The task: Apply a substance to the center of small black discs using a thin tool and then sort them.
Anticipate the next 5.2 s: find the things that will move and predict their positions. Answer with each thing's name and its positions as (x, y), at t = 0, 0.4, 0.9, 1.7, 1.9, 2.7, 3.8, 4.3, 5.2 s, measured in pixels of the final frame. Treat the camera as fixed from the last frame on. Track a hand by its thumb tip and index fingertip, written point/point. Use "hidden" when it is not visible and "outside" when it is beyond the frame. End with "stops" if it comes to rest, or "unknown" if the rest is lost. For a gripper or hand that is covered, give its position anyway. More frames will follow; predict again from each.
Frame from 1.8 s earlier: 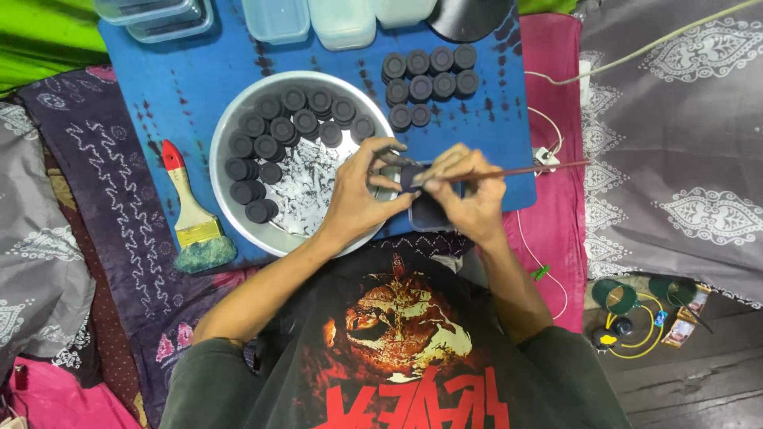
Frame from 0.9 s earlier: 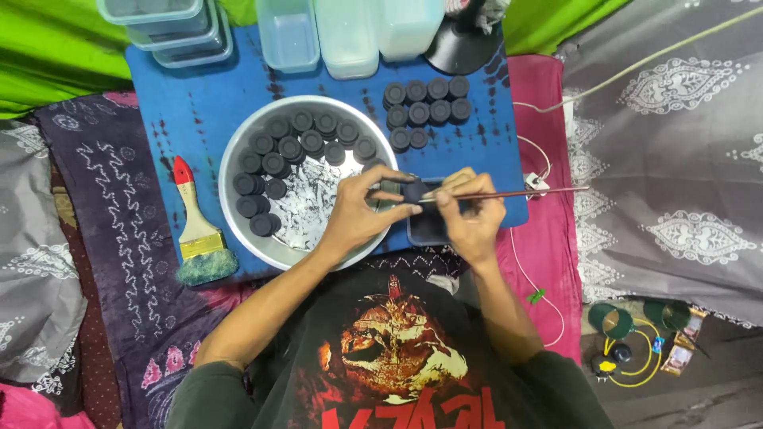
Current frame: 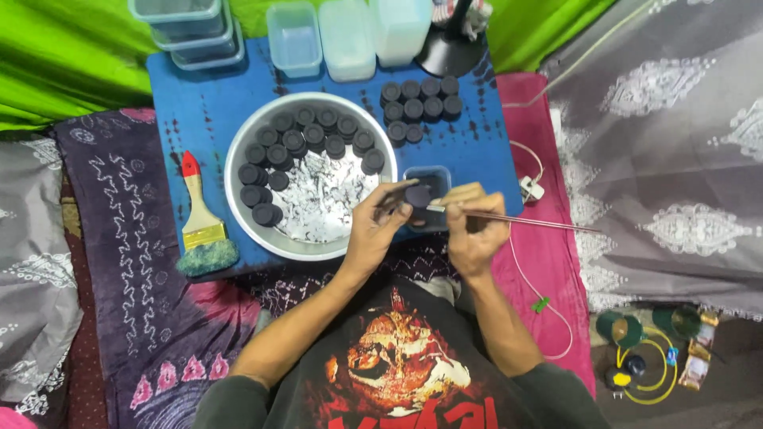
small black disc: (417, 197) (425, 201) (424, 205) (420, 209) (420, 209) (411, 211) (421, 207) (425, 198) (415, 197)
thin red-handled paintbrush: (510, 219) (521, 231) (517, 227) (512, 226) (512, 223) (501, 212) (505, 211) (505, 198) (497, 194)
left hand: (416, 203)/(416, 183) (418, 205)/(422, 187) (414, 207)/(424, 188) (408, 211)/(418, 192) (412, 217)/(413, 193) (425, 225)/(391, 198) (425, 213)/(420, 194) (428, 210)/(423, 188) (416, 203)/(413, 184)
right hand: (447, 199)/(457, 211) (463, 210)/(471, 221) (467, 201)/(472, 215) (466, 203)/(460, 215) (468, 205)/(459, 216) (469, 204)/(472, 215) (458, 200)/(463, 214) (460, 181)/(464, 198) (445, 178)/(450, 196)

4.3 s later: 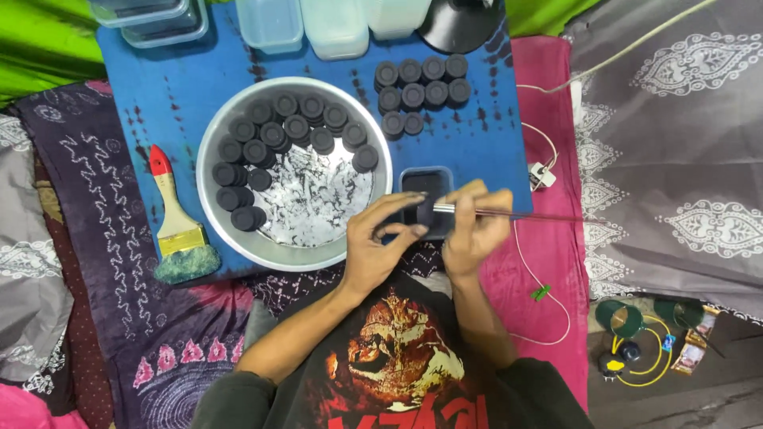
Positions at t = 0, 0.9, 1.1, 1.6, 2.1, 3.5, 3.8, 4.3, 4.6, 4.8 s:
small black disc: (424, 211) (414, 207) (415, 208) (411, 211) (406, 210) (412, 217) (408, 217) (409, 220) (414, 220) (417, 223)
thin red-handled paintbrush: (517, 216) (509, 211) (507, 217) (502, 211) (499, 218) (506, 235) (506, 222) (505, 220) (508, 238) (512, 221)
left hand: (428, 225)/(423, 199) (415, 214)/(412, 192) (416, 216)/(414, 193) (414, 218)/(409, 196) (402, 214)/(395, 200) (396, 216)/(398, 200) (391, 214)/(395, 204) (393, 215)/(398, 207) (403, 219)/(404, 203) (411, 229)/(406, 206)
right hand: (466, 193)/(469, 210) (449, 190)/(454, 209) (449, 196)/(455, 214) (445, 192)/(453, 212) (444, 200)/(450, 217) (463, 231)/(464, 231) (465, 211)/(466, 217) (465, 207)/(466, 216) (461, 219)/(462, 227) (466, 207)/(468, 218)

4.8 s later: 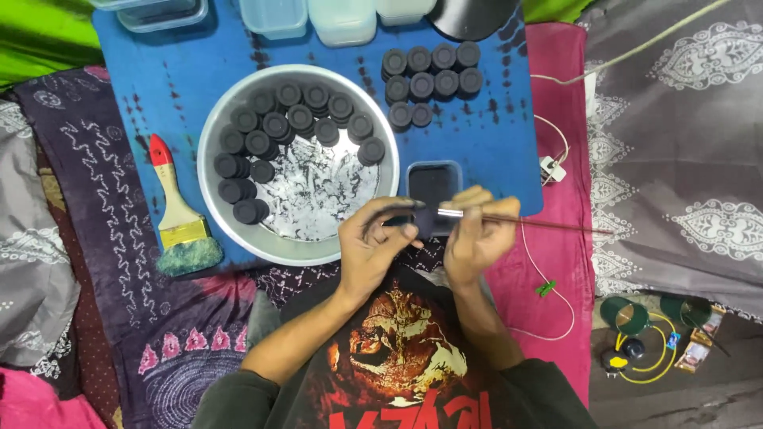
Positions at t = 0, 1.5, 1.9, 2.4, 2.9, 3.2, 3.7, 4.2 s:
thin red-handled paintbrush: (522, 222) (514, 236) (510, 233) (511, 239) (517, 244) (513, 228) (515, 218) (521, 227)
left hand: (417, 227)/(412, 203) (406, 230)/(401, 202) (406, 227)/(399, 205) (407, 226)/(399, 207) (409, 217)/(407, 202) stops
right hand: (475, 206)/(476, 217) (450, 224)/(459, 231) (449, 216)/(453, 228) (448, 227)/(458, 234) (459, 231)/(463, 236) (464, 214)/(467, 224) (472, 205)/(470, 216) (474, 211)/(475, 220)

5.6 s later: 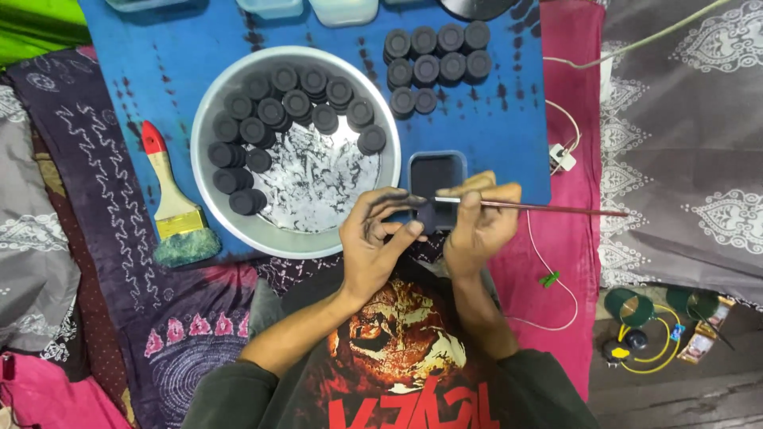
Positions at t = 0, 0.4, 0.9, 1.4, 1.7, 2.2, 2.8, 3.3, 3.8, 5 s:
thin red-handled paintbrush: (526, 207) (532, 237) (529, 241) (522, 233) (532, 220) (538, 244) (543, 230) (536, 233) (535, 228) (522, 244)
left hand: (419, 222)/(405, 192) (415, 217)/(404, 193) (411, 210)/(404, 197) (406, 209)/(405, 197) (403, 211)/(405, 199) (399, 209)/(406, 202) (400, 212)/(407, 207) (407, 218)/(411, 206) (416, 224)/(411, 200) (407, 216)/(411, 203)
right hand: (469, 190)/(472, 204) (462, 220)/(473, 227) (454, 226)/(463, 230) (463, 216)/(469, 226) (476, 200)/(478, 213) (472, 228)/(465, 231) (479, 210)/(479, 215) (466, 210)/(474, 218) (467, 210)/(472, 219) (444, 226)/(456, 231)

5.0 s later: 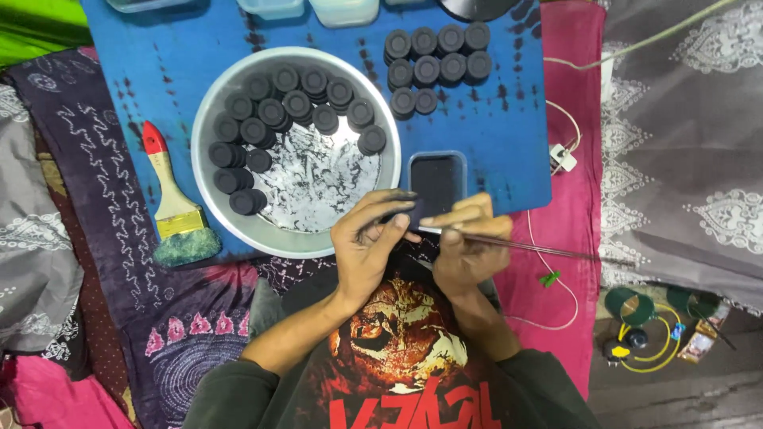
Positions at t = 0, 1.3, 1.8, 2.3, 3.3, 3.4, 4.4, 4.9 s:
small black disc: (415, 214) (414, 216) (420, 214) (424, 215) (425, 214) (422, 216) (421, 206) (426, 198)
thin red-handled paintbrush: (522, 245) (529, 240) (536, 242) (534, 228) (527, 203) (523, 218) (523, 240) (519, 161)
left hand: (408, 217)/(411, 204) (397, 208)/(405, 198) (403, 205)/(410, 199) (413, 208)/(419, 200) (417, 213)/(420, 202) (417, 213)/(421, 202) (406, 197)/(415, 188) (428, 202)/(416, 174)
right hand: (445, 228)/(456, 232) (462, 221)/(468, 229) (467, 221)/(472, 227) (471, 211)/(477, 219) (466, 188)/(468, 200) (461, 205)/(467, 213) (455, 220)/(462, 226) (492, 172)/(500, 153)

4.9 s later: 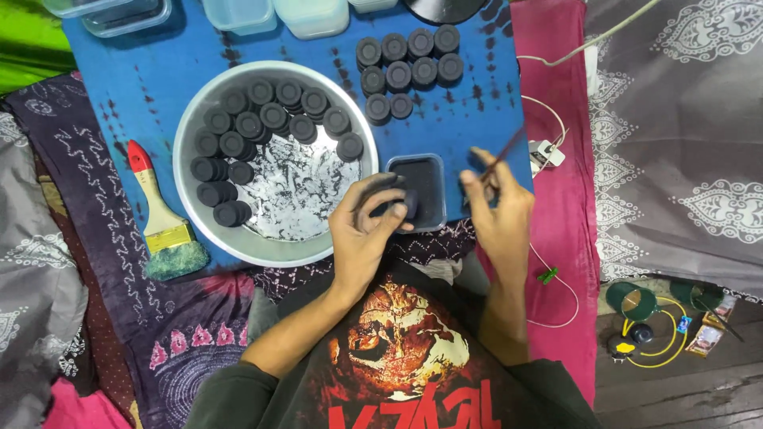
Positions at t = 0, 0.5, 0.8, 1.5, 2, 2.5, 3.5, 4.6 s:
small black disc: (402, 203) (423, 190) (437, 188) (412, 170) (406, 104) (395, 97) stops
thin red-handled paintbrush: (496, 161) (473, 145) stops
left hand: (404, 206)/(392, 179) (426, 206)/(403, 162) (436, 210)/(438, 170) (407, 182)/(410, 155) (390, 167)/(382, 133) (400, 165)/(387, 132) (383, 163)/(381, 143) (256, 185)/(247, 172)
right hand: (468, 173)/(476, 154) (471, 173)/(492, 154) (429, 206)/(438, 181) (411, 193)/(421, 160) (410, 122)/(412, 92) (405, 115)/(406, 89) (415, 125)/(417, 101) (324, 141)/(320, 126)

